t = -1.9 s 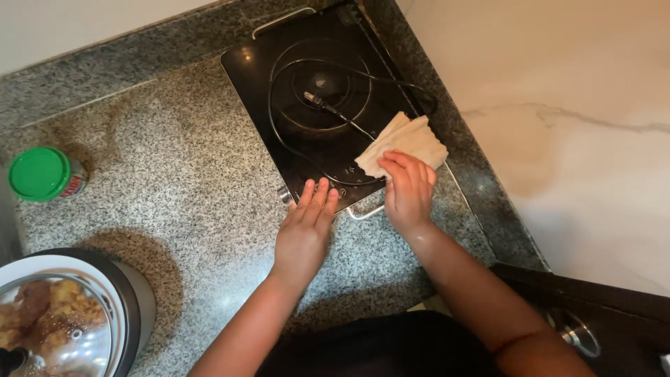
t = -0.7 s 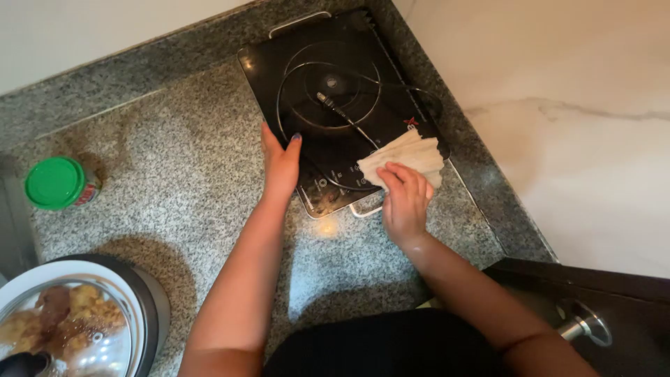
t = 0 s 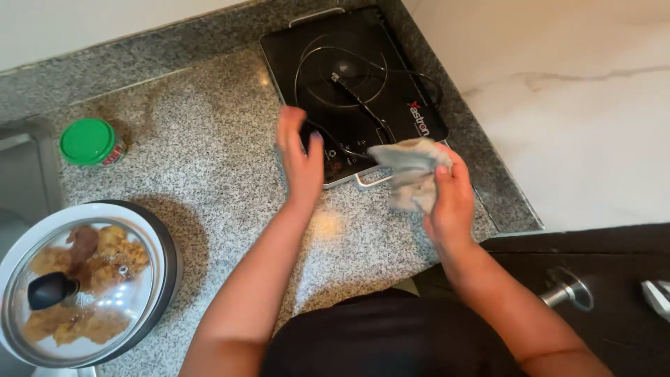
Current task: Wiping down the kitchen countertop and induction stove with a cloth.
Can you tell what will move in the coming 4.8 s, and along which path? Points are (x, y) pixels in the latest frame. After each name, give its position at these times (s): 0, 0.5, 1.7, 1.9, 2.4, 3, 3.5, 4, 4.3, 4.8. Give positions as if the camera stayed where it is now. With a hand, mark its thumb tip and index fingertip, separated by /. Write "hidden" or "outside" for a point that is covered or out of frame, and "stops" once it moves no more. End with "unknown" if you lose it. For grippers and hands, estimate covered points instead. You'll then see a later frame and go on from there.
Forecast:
light grey wiping cloth: (412, 171) (334, 232) (275, 255) (286, 243) stops
pot topped with plate of fried food and glass lid: (86, 285) (86, 285) (86, 285) (86, 285) (127, 254) (146, 246) (290, 55) (342, 1) (344, 7) (348, 35)
left hand: (316, 138)/(298, 111) (295, 219)/(283, 190) (244, 312)/(229, 279) (119, 336)/(102, 308) (41, 300)/(61, 279) (49, 280)/(65, 261) (207, 77)/(214, 65) (280, 5)/(287, 2) (281, 12)/(290, 9) (291, 39)/(301, 35)
right hand: (438, 167)/(433, 147) (372, 225)/(371, 191) (253, 266)/(232, 237) (207, 253)/(194, 229) (194, 226)/(197, 207) (223, 214)/(216, 203) (372, 40)/(361, 40) outside outside (406, 16)/(389, 11)

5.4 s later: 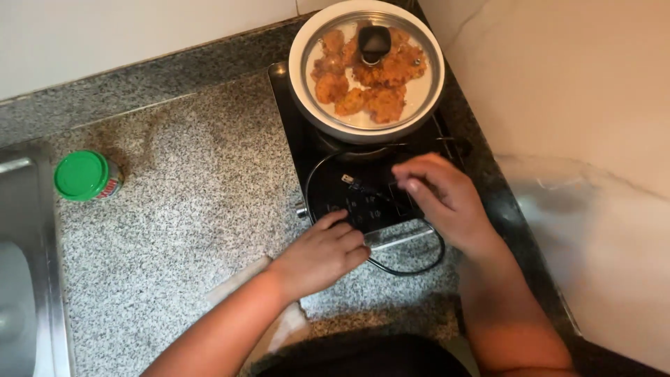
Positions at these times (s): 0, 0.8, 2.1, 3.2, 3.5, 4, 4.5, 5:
light grey wiping cloth: (262, 309) (262, 309) (262, 309) (235, 284) (217, 305) (135, 304) (91, 241) (140, 265)
small jar with green lid: (86, 176) (86, 176) (86, 176) (86, 176) (86, 176) (86, 176) (86, 176) (125, 183)
black power cord with plug: (393, 201) (366, 44) (408, 131) stops
left hand: (354, 263)/(367, 251) (327, 34)/(342, 16) (300, 29)/(306, 22) (263, 309)/(251, 276) (225, 326)/(221, 290) (178, 312)/(157, 275) (142, 221)/(110, 193) (148, 197)/(106, 166)
right hand: (416, 178)/(407, 166) (415, 136)/(452, 78) (466, 29)/(461, 16) (248, 317)/(232, 300) (210, 332)/(195, 299) (150, 305)/(130, 271) (105, 260)/(87, 220) (125, 282)/(119, 244)

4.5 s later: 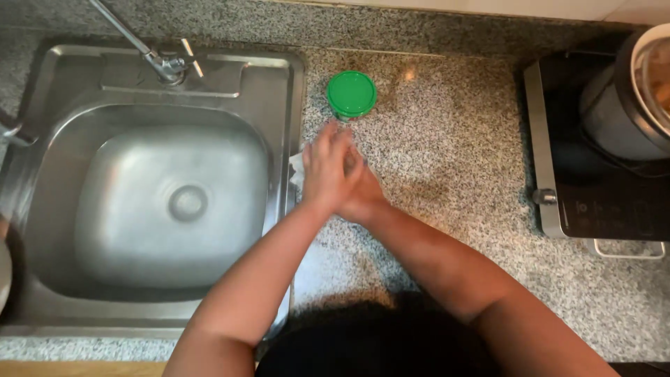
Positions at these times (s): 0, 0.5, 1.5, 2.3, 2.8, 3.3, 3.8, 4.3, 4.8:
light grey wiping cloth: (306, 170) (336, 199) (402, 255) (393, 223) (392, 225) (400, 219) (384, 218) (371, 246) (394, 239)
small jar with green lid: (351, 95) (354, 126) (606, 294) (618, 286) stops
left hand: (364, 166)/(349, 132) (364, 146)/(353, 106) (606, 322)/(649, 286) (437, 262)/(418, 237) (414, 238)/(412, 228) (406, 243)/(409, 221) (343, 234)/(340, 201) (398, 275)/(404, 235) (406, 273)/(412, 232)
right hand: (318, 191)/(317, 149) (331, 217)/(335, 180) (480, 319)/(481, 282) (460, 238)/(465, 214) (436, 271)/(437, 255) (450, 257)/(450, 230) (500, 254)/(505, 227) (414, 269)/(432, 236) (417, 250)/(445, 217)

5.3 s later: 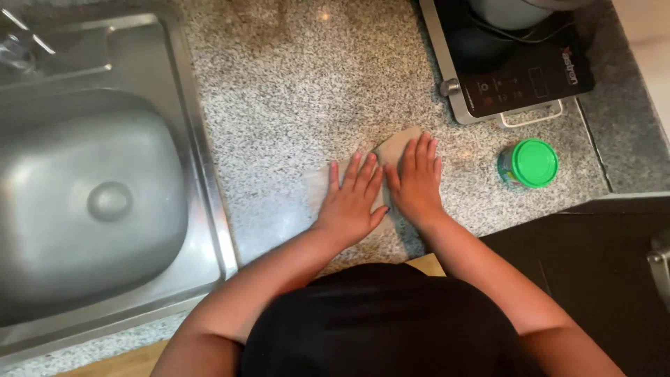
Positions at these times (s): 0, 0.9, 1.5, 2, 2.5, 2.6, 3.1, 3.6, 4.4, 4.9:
light grey wiping cloth: (377, 180) (376, 129) (350, 97) (330, 98) (314, 96) (307, 97) (257, 85) (240, 92) (258, 203) (321, 218)
left hand: (385, 212)/(379, 170) (401, 172)/(373, 136) (373, 132)/(342, 99) (359, 142)/(330, 110) (337, 138)/(304, 103) (329, 141)/(295, 106) (284, 120)/(244, 90) (273, 124)/(232, 98) (292, 250)/(257, 215) (334, 272)/(316, 228)
right hand: (387, 171)/(414, 141) (356, 111)/(381, 76) (326, 75)/(343, 40) (320, 74)/(338, 41) (288, 69)/(309, 33) (281, 72)/(299, 38) (223, 57)/(227, 25) (202, 71)/(200, 36) (220, 182)/(219, 139) (295, 183)/(306, 143)

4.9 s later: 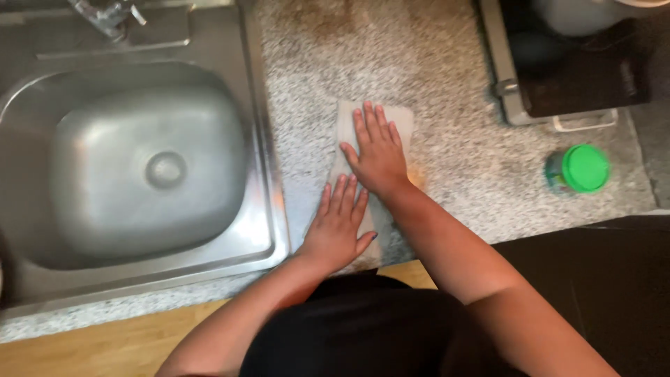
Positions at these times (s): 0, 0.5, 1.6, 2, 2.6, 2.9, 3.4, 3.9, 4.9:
light grey wiping cloth: (366, 180) (408, 181) (379, 229) (313, 223) (296, 213) (299, 170) (289, 110) (293, 136) (316, 197)
left hand: (374, 233)/(361, 187) (372, 215)/(392, 189) (378, 236)/(369, 198) (311, 223)/(293, 183) (292, 217)/(270, 176) (291, 173)/(267, 132) (281, 110)/(256, 68) (289, 143)/(259, 104) (307, 177)/(302, 157)
right hand: (343, 146)/(358, 109) (451, 187)/(466, 149) (395, 253)/(381, 215) (326, 241)/(312, 204) (299, 221)/(298, 188) (298, 181)/(294, 147) (286, 123)/(278, 89) (293, 146)/(284, 111) (333, 240)/(330, 234)

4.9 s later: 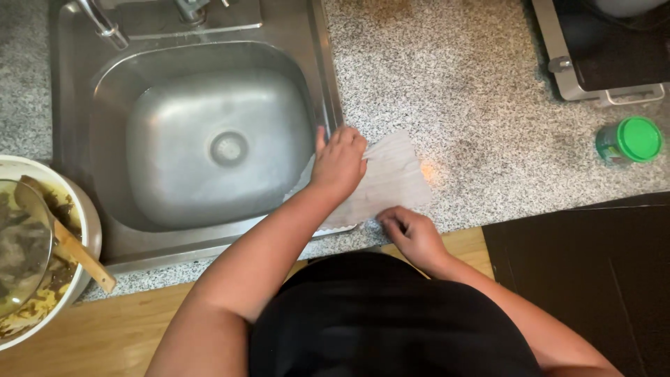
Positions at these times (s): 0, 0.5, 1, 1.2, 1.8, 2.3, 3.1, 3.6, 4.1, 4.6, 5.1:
light grey wiping cloth: (372, 181) (371, 161) (368, 142) (367, 187) (361, 186) (337, 138) (346, 186) (322, 168) (325, 132) (330, 74) (327, 37)
left hand: (364, 163)/(359, 145) (357, 137)/(346, 125) (338, 175)/(335, 150) (340, 219)/(343, 197) (330, 185)/(323, 156) (329, 200)/(316, 174) (336, 207)/(325, 177) (359, 194)/(362, 162) (347, 149)/(352, 123) (340, 89)/(343, 67) (333, 46)/(338, 27)
right hand: (387, 222)/(382, 217) (407, 165)/(388, 150) (408, 168)/(412, 158) (405, 219)/(407, 211) (338, 217)/(327, 189) (318, 156)/(313, 123) (324, 202)/(321, 166) (322, 190)/(307, 161) (317, 150)/(305, 126) (310, 92)/(302, 65) (304, 58)/(303, 40)

